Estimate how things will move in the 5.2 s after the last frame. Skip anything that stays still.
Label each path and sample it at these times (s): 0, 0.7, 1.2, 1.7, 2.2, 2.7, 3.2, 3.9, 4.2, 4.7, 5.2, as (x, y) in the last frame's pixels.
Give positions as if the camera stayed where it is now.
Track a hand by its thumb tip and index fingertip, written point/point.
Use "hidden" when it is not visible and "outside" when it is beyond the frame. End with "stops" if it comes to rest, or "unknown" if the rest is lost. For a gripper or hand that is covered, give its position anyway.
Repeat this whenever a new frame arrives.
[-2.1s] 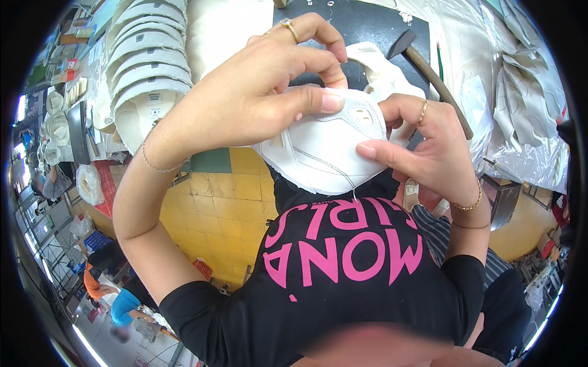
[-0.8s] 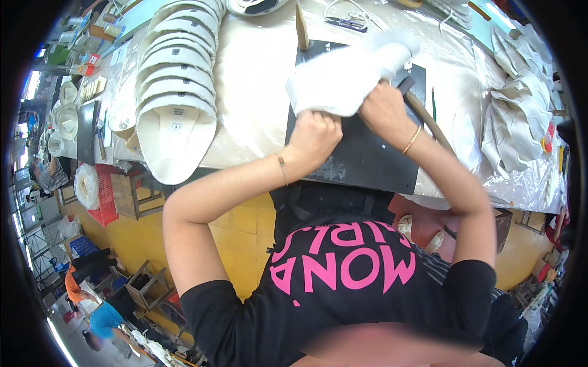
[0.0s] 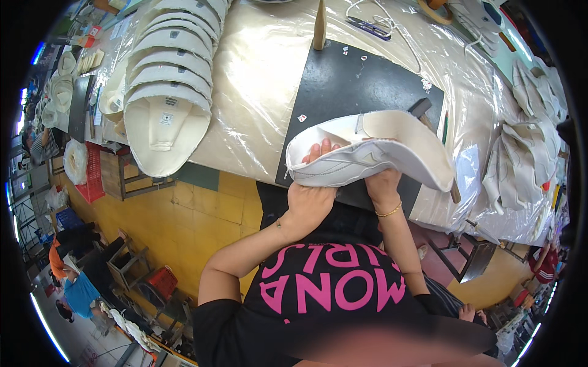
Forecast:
white shoe upper with navy heel patch: (367, 151) (375, 154) (381, 147) (376, 143) (384, 139) (375, 129) (377, 133) (363, 87) (360, 115) (335, 146) (343, 152)
left hand: (332, 179)/(334, 149) (349, 193)/(347, 156) (346, 188)/(348, 151) (353, 172)/(354, 142) (356, 165)/(366, 139) (355, 150)/(357, 127) (350, 158)/(364, 132) (368, 146)/(369, 140) (336, 146)/(329, 141) (319, 163)/(311, 150) (333, 167)/(315, 166)
right hand: (362, 155)/(368, 146) (359, 144)/(366, 141) (362, 149)/(371, 130) (365, 146)/(373, 129) (376, 151)/(377, 128) (374, 145)/(377, 133) (375, 140)/(378, 132) (370, 118)/(373, 115) (359, 127)/(351, 114) (340, 149)/(333, 124) (344, 159)/(348, 148)

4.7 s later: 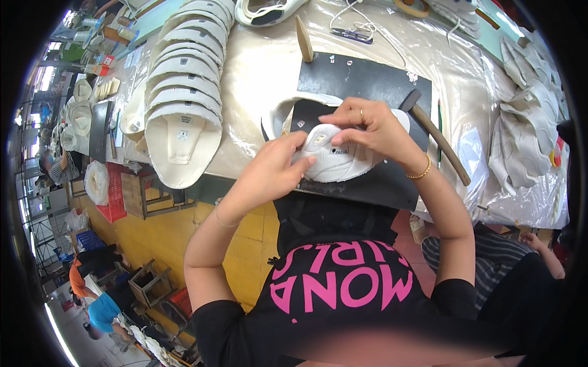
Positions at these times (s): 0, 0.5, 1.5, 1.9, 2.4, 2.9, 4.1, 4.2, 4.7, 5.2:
white shoe upper with navy heel patch: (329, 142) (337, 146) (342, 88) (337, 96) (368, 105) (364, 115) (343, 81) (315, 87) (372, 71) (371, 65)
hammer with wooden handle: (436, 136) (436, 136) (436, 136) (436, 136) (436, 136) (436, 136) (436, 136) (436, 136) (444, 146) (404, 118)
left hand: (316, 159)/(309, 149) (330, 161)/(315, 163) (346, 117)/(347, 101) (319, 90)/(333, 88) (363, 145)/(340, 72) (357, 139)/(352, 85) (274, 158)/(297, 94) (269, 146)/(290, 82) (359, 61)/(357, 55) (350, 67)/(355, 63)
right hand: (333, 143)/(325, 123) (337, 151)/(341, 142) (346, 137)/(361, 130) (356, 111)/(353, 123) (424, 98)/(414, 90) (371, 134)/(374, 118) (446, 85)/(421, 84) (414, 87)/(384, 92) (420, 118)/(422, 102) (375, 106)/(372, 84)

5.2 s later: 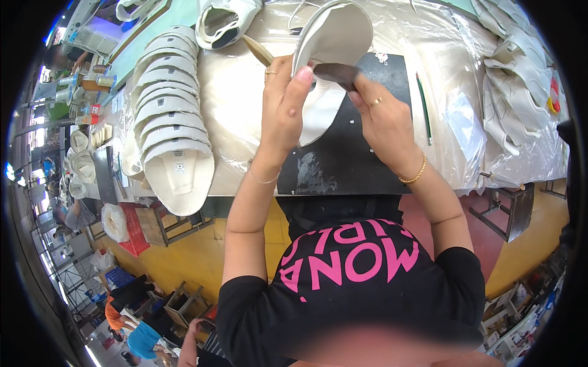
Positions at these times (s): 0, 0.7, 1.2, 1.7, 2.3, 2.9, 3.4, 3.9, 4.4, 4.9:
white shoe upper with navy heel patch: (326, 64) (291, 121) (291, 131) (303, 135) (322, 78) (301, 70) (283, 76) (266, 117) (289, 168) (289, 163)
hammer with wooden handle: (377, 106) (368, 136) (363, 137) (369, 148) (383, 109) (387, 83) (363, 99) (347, 116) (372, 170) (349, 160)
left hand: (302, 74)/(311, 66) (279, 173)/(277, 120) (291, 188)/(268, 138) (321, 206)/(272, 147) (318, 105)/(306, 66) (261, 67)/(286, 59) (253, 91)/(255, 73) (264, 161)/(259, 122) (310, 211)/(272, 189) (323, 201)/(281, 172)
right hand: (345, 101)/(337, 79) (331, 126)/(325, 113) (322, 133)/(313, 119) (328, 149)/(321, 139) (340, 96)/(336, 81) (354, 89)/(349, 56) (325, 91)/(301, 76) (317, 114)/(293, 97) (341, 170)/(318, 156) (331, 161)/(301, 148)

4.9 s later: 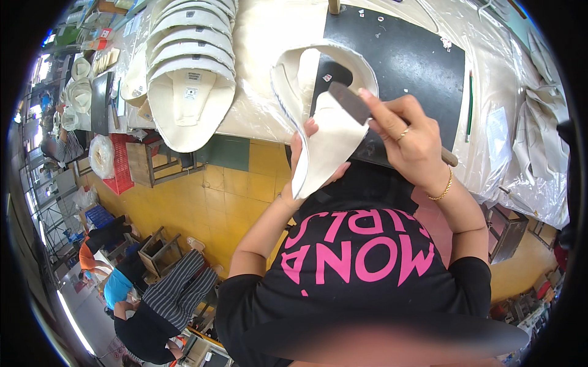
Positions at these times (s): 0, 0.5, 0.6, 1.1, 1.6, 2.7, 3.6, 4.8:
white shoe upper with navy heel patch: (322, 115) (327, 98) (329, 99) (324, 100) (330, 96) (329, 91) (341, 96) (331, 113)
hammer with wooden handle: (395, 128) (447, 101) (450, 99) stops
left hand: (347, 166)/(312, 122) (336, 158)/(319, 113) (336, 159)/(319, 110) (309, 139)/(325, 112) (329, 102)/(330, 85) (331, 84)/(327, 86) (319, 97)/(323, 90) (316, 120)/(324, 106)
right hand: (380, 122)/(360, 96) (400, 92)/(400, 82) (368, 105)/(366, 98) (353, 102)/(351, 96) (350, 97)/(350, 90) (345, 96)/(343, 89) (341, 86)/(346, 84) (435, 84)/(438, 68)

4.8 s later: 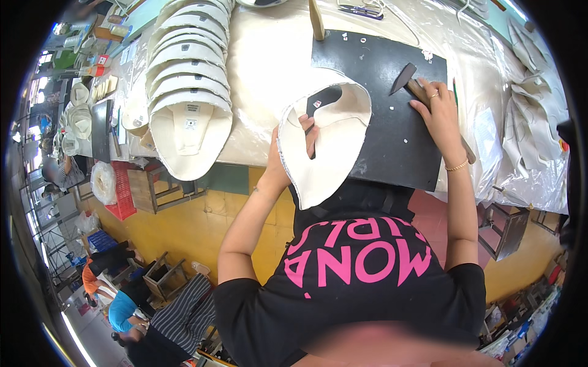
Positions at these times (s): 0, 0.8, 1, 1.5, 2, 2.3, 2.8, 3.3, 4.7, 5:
white shoe upper with navy heel patch: (323, 136) (319, 140) (320, 140) (331, 118) (351, 76) (350, 76) (357, 82) (371, 101) (378, 78) (378, 76)
hammer with wooden handle: (437, 112) (379, 148) (373, 143) (402, 130) (431, 137) (416, 112) (415, 127) (430, 151) (451, 114) (451, 114)
left hand: (310, 143)/(316, 129) (313, 153)/(320, 142) (311, 156)/(316, 142) (285, 134)/(315, 127) (347, 1)/(366, 33) (366, 15)/(361, 38) (382, 17)/(371, 39) (408, 50)/(380, 50) (345, 94)/(360, 72) (330, 78)/(360, 63)
right hand: (420, 97)/(422, 81) (360, 146)/(335, 123) (354, 142)/(330, 120) (374, 123)/(359, 101) (405, 120)/(395, 100) (391, 104)/(379, 74) (395, 118)/(377, 90) (405, 139)/(396, 115) (411, 111)/(411, 98) (419, 88)/(403, 76)

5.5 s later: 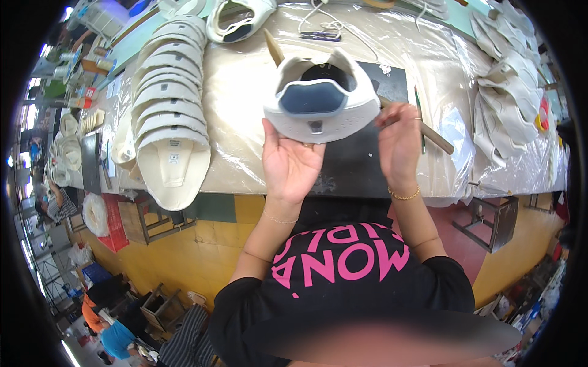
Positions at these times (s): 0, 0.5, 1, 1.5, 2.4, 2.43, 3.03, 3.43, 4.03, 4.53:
white shoe upper with navy heel patch: (322, 96) (327, 113) (329, 124) (339, 132) (243, 11) (242, 12) (247, 11) stops
white shoe upper with pale heel: hidden hidden hidden hidden (541, 82) (541, 82) (521, 68) hidden (395, 99) (285, 121)
left hand: (264, 119)/(286, 97) (283, 145)/(303, 127) (282, 158)/(299, 150) (317, 194)/(299, 159) (230, 46)/(230, 30) (228, 45)/(227, 29) (220, 104)/(207, 90) (231, 93)/(220, 77) (349, 100)/(320, 51) (308, 109)/(279, 88)
right hand: (409, 107)/(397, 107) (385, 142)/(361, 133) (378, 152)/(355, 151) (383, 160)/(365, 138) (411, 147)/(406, 139) (414, 141)/(414, 134) (501, 67)/(513, 52) unknown

